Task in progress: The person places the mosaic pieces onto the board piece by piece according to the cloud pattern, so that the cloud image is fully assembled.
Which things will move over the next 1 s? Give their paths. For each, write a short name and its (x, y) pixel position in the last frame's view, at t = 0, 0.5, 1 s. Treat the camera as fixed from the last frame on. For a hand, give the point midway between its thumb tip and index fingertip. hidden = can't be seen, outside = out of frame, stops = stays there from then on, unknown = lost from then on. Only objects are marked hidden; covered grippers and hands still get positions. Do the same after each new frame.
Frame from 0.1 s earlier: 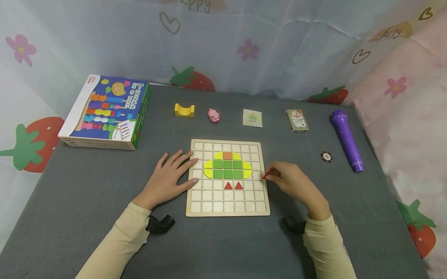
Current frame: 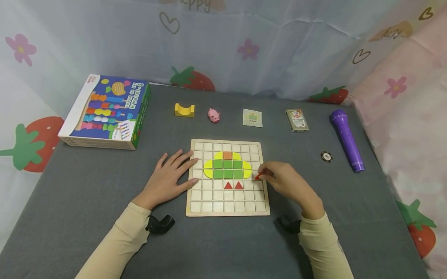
red triangular mosaic piece: (258, 177) (227, 181) (218, 183)
right hand: (254, 175) (226, 179) (215, 181)

